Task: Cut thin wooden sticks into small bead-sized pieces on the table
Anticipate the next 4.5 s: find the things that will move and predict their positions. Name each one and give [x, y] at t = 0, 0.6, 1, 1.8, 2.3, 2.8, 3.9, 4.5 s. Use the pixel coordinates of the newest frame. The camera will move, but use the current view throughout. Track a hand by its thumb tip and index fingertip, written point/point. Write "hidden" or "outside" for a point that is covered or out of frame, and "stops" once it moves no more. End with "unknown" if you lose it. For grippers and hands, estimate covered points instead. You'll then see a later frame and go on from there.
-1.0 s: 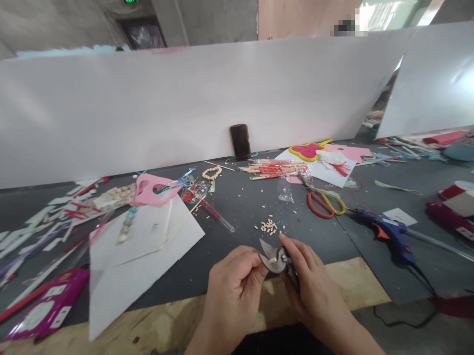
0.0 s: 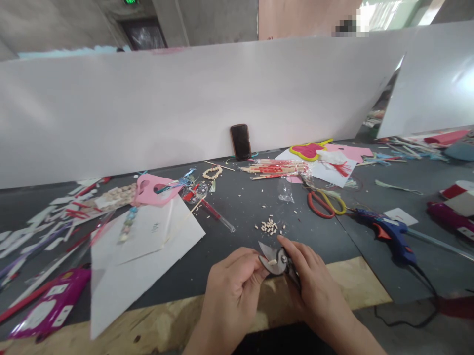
left hand: [264, 263]/[275, 276] [262, 264]/[273, 268] [263, 263]/[277, 270] [259, 261]/[264, 269] [261, 260]/[266, 275] [265, 263]/[269, 278] [264, 267]/[270, 288] [258, 264]/[269, 268]

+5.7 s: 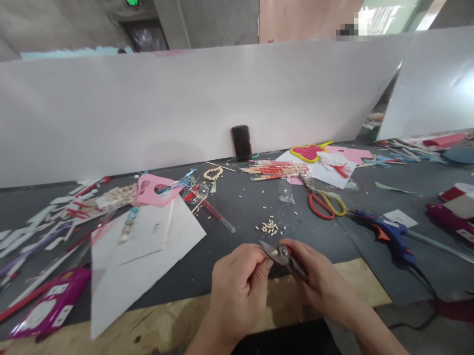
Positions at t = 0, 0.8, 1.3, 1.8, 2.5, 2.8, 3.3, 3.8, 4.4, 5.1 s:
pruning shears with red and black handles: [284, 256] [284, 259] [282, 252] [281, 250] [283, 257] [280, 254] [281, 253] [327, 236] stops
short thin wooden stick: [268, 256] [269, 258] [267, 250] [266, 249] [265, 256] [264, 251] [265, 243] hidden hidden [236, 213]
left hand: [264, 258]/[273, 267] [265, 259]/[268, 281] [261, 251]/[266, 266] [261, 251]/[265, 263] [260, 257]/[264, 277] [257, 253]/[264, 264] [261, 244]/[267, 250] [231, 218]/[237, 220] [250, 211]/[250, 214] [270, 207]/[266, 209]
right hand: [298, 270]/[277, 246] [293, 266]/[281, 238] [292, 265]/[276, 241] [289, 262]/[278, 238] [291, 266]/[280, 236] [294, 268]/[276, 242] [281, 259]/[271, 255] [318, 236]/[307, 237] [317, 239]/[307, 236] [316, 239]/[307, 236]

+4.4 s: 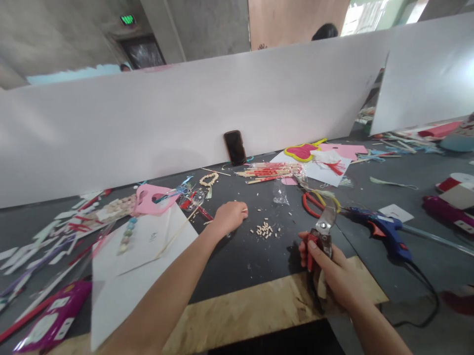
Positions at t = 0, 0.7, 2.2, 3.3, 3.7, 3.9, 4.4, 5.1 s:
pruning shears with red and black handles: [321, 235] [321, 234] [319, 236] [324, 234] [320, 232] [282, 256] [276, 265] [280, 266]
short thin wooden stick: hidden [231, 217] [231, 217] [244, 214] [250, 245] [255, 252] [252, 260] [256, 266]
left hand: [244, 214]/[245, 217] [264, 209]/[260, 211] [281, 216]/[282, 219] [244, 215]/[250, 209] [249, 249]/[257, 237] [251, 253]/[255, 257] [249, 261]/[252, 269] [251, 267]/[253, 275]
right hand: [306, 239]/[299, 236] [306, 239]/[299, 236] [305, 241]/[298, 238] [312, 238]/[302, 232] [308, 247]/[305, 220] [295, 264]/[277, 234] [298, 272]/[274, 238] [305, 276]/[278, 244]

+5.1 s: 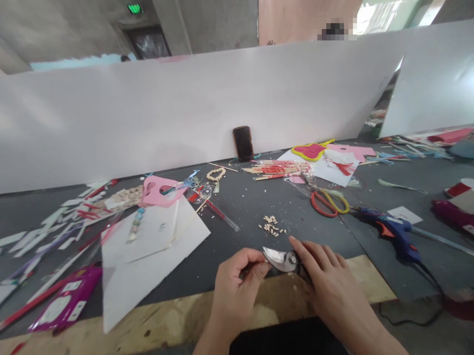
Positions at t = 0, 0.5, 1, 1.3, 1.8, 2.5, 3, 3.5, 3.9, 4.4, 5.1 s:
left hand: [267, 260]/[268, 268] [264, 252]/[267, 257] [265, 253]/[266, 259] [266, 253]/[267, 260] [267, 257]/[269, 267] [268, 261]/[273, 270] [268, 261]/[271, 274] [267, 261]/[269, 269] [269, 264]/[272, 278] [268, 264]/[271, 276] [265, 263]/[273, 274]
right hand: [316, 272]/[290, 239] [314, 274]/[290, 237] [305, 264]/[296, 231] [305, 266]/[295, 232] [308, 269]/[287, 234] [308, 270]/[285, 236] [299, 274]/[286, 248] [301, 272]/[286, 246] [307, 277]/[284, 243] [302, 273]/[283, 249] [304, 276]/[283, 244]

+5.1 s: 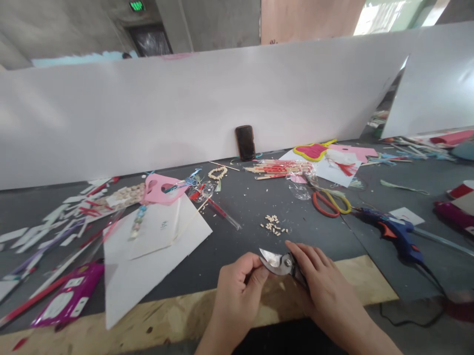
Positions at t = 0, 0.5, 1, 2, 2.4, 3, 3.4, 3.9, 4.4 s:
left hand: [268, 261]/[276, 272] [269, 262]/[276, 273] [265, 258]/[270, 266] [263, 259]/[267, 265] [262, 258]/[271, 270] [265, 260]/[271, 266] [265, 259]/[273, 266] [263, 262]/[274, 271] [264, 259]/[272, 271]
right hand: [307, 275]/[286, 243] [308, 274]/[284, 247] [310, 276]/[285, 242] [309, 274]/[286, 243] [305, 276]/[285, 243] [309, 271]/[283, 245] [311, 281]/[283, 244] [306, 275]/[283, 244] [305, 278]/[281, 252]

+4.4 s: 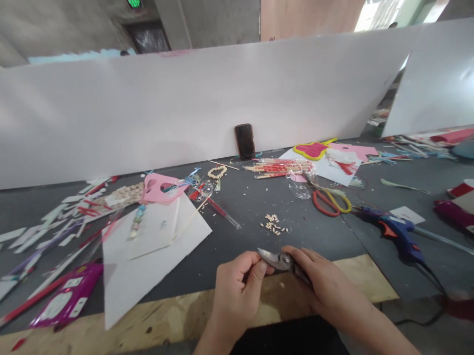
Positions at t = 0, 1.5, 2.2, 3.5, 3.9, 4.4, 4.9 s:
pruning shears with red and black handles: [284, 261] [288, 260] [290, 260] [313, 240] stops
short thin wooden stick: [264, 259] [267, 257] [270, 248] hidden hidden hidden hidden
clear plastic wrapper scrap: [301, 191] [301, 191] [301, 191] [302, 192] [315, 181] [300, 183] [281, 186]
left hand: [264, 259]/[272, 271] [266, 255]/[275, 270] [268, 251]/[275, 265] [295, 188]/[296, 191] [307, 186]/[303, 182] [285, 197]/[285, 201] [268, 212]/[272, 215]
right hand: [305, 278]/[281, 251] [312, 273]/[286, 245] [303, 271]/[281, 255] [331, 248]/[318, 230] stops

